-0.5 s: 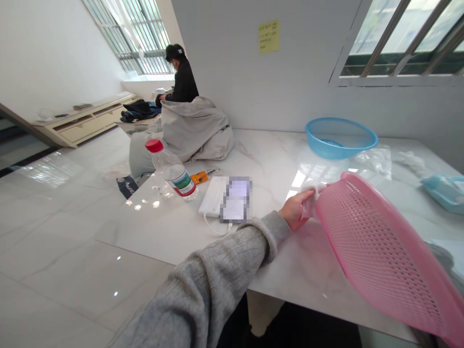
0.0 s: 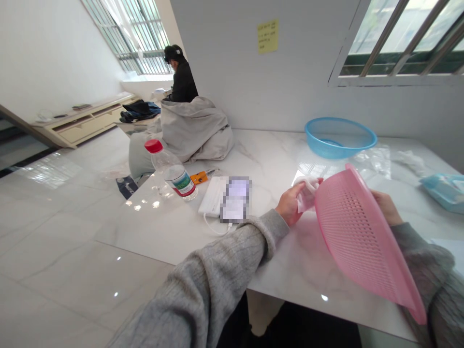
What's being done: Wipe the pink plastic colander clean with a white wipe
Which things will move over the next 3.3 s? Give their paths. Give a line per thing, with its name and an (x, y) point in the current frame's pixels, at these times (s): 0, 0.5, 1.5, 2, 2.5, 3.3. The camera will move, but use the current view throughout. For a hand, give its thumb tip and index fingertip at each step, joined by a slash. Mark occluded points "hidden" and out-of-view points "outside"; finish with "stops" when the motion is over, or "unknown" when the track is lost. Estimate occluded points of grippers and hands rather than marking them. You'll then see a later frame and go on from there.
pink plastic colander: hidden hidden (353, 210) hidden hidden (340, 161)
white wipe: (307, 195) (305, 194) (313, 185) (325, 198) (318, 190) (340, 212)
left hand: (308, 181)/(321, 181) (307, 180)/(315, 185) (319, 186)/(325, 187) (331, 196)/(339, 197) (323, 187)/(317, 205) (345, 235)/(347, 218)

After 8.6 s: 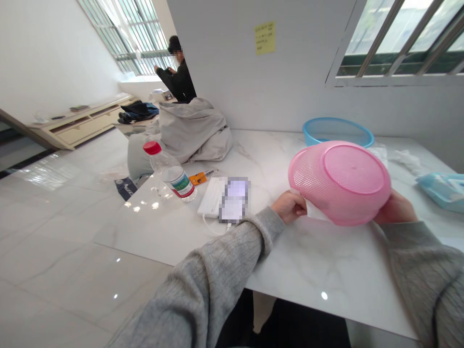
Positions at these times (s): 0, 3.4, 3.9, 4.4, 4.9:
pink plastic colander: (340, 183) (362, 176) (373, 175) (359, 178) (371, 175)
left hand: (308, 208)/(305, 201) (303, 178)/(312, 194) (323, 188)/(348, 210) (299, 175)/(316, 202) (327, 191)/(338, 205)

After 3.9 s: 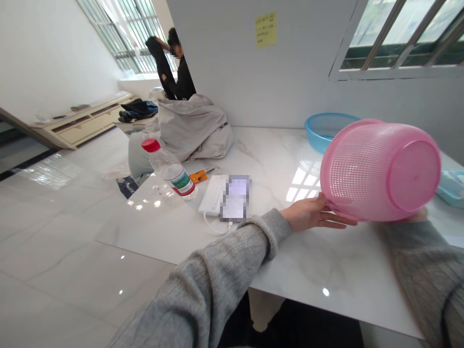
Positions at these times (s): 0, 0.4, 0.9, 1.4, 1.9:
pink plastic colander: (380, 171) (365, 175) (377, 171) (361, 179) (371, 173)
left hand: (327, 185)/(353, 208) (302, 172)/(319, 200) (331, 189)/(342, 203) (302, 171)/(312, 194) (332, 190)/(340, 202)

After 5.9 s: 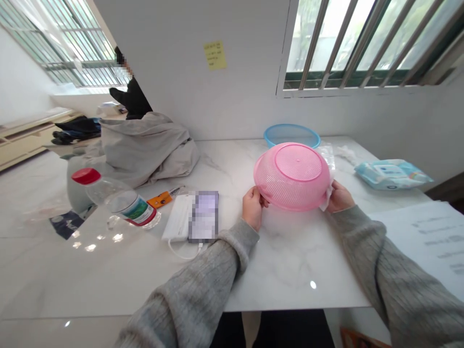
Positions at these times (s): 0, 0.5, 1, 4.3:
pink plastic colander: (292, 177) (302, 180) (305, 176) (282, 164)
white wipe: (328, 193) (331, 198) (334, 203) hidden
left hand: (259, 183)/(262, 196) (271, 189)/(276, 198) (272, 192)/(281, 198) (255, 182)/(272, 194)

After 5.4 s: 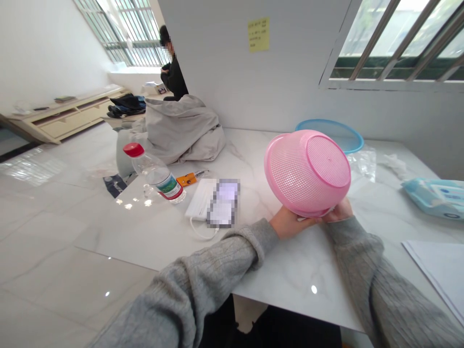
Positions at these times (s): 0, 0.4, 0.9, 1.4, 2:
left hand: (325, 222)/(324, 211) (325, 219)/(326, 208) (329, 222)/(326, 210) (325, 220)/(326, 204) (326, 233)/(332, 215)

